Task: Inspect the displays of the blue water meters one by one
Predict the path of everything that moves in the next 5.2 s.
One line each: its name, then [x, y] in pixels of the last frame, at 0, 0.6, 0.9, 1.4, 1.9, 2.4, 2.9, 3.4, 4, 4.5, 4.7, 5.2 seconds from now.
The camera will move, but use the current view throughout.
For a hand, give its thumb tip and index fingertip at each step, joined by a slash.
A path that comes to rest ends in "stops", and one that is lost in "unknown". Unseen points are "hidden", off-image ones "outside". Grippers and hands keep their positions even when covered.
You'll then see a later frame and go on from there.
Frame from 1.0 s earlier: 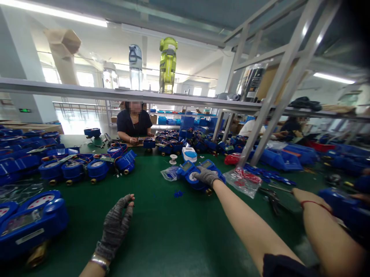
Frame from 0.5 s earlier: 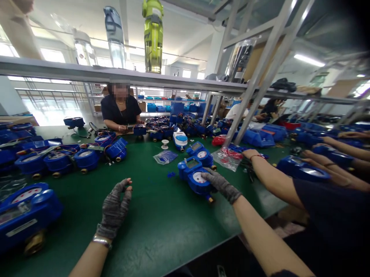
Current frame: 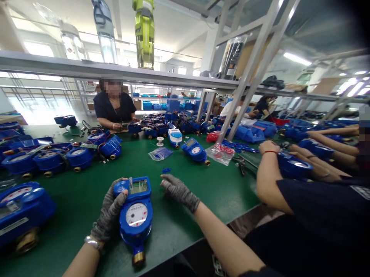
left hand: [128, 190]/[125, 179] [126, 188]/[125, 179] [126, 191]/[122, 182] [127, 191]/[122, 183] [128, 191]/[123, 183] [129, 191]/[124, 182] [128, 192]/[122, 183] [128, 192]/[123, 183] [123, 191]/[123, 184] [117, 190]/[123, 184] stops
right hand: [163, 181]/[161, 177] [174, 171]/[174, 171] [175, 173]/[174, 173] [161, 181]/[161, 180] [152, 195]/[151, 194] [147, 205]/[150, 203] [171, 174]/[170, 171] [170, 168]/[170, 169] [174, 175]/[173, 176] [137, 197]/[136, 197] [126, 207]/[125, 208] [122, 212]/[121, 210]

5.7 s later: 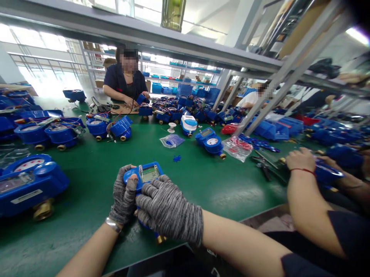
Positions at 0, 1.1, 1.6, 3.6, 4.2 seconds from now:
left hand: [135, 175]/[134, 170] [138, 176]/[135, 169] [134, 170]/[138, 163] [141, 170]/[138, 163] [140, 207]/[137, 188]
right hand: [133, 215]/[140, 207] [182, 159]/[181, 160] [182, 166]/[180, 165] [191, 160]/[186, 158] [187, 158]/[184, 155]

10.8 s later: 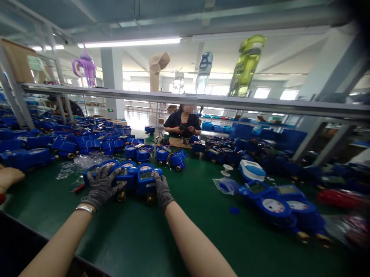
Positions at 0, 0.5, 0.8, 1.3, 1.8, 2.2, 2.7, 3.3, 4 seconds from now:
blue water meter: [147, 179] [157, 182] stops
blue water meter: [268, 203] [268, 203] [269, 204] [274, 247] [214, 266] [215, 268] [216, 264] [219, 269] [215, 269]
right hand: [156, 171]/[157, 173] [223, 188]/[230, 179] [267, 202]/[274, 191] [277, 263]/[305, 237] [265, 232]/[258, 218] [248, 203]/[243, 205] [247, 199]/[240, 201] [254, 244]/[248, 242] [246, 274]/[242, 267]

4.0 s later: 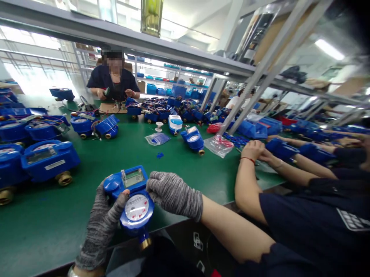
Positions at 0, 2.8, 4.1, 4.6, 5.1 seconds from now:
blue water meter: [135, 201] [136, 198] [137, 195] stops
left hand: [127, 189]/[116, 176] [129, 194]/[106, 182] [114, 206]/[104, 192] stops
right hand: [147, 193]/[146, 191] [146, 188]/[142, 183] [161, 162]/[162, 162] [132, 206]/[130, 205] [133, 222]/[129, 209]

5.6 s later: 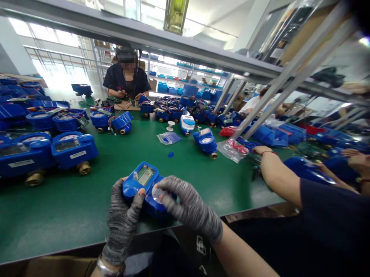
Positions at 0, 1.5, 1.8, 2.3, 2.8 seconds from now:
left hand: [142, 188]/[129, 178] [136, 176]/[133, 164] [136, 176]/[132, 162] [139, 174]/[136, 160] [141, 173]/[138, 160]
right hand: [164, 187]/[160, 181] [167, 175]/[166, 176] [161, 167]/[159, 167] [160, 170]/[159, 170] [157, 166]/[154, 168]

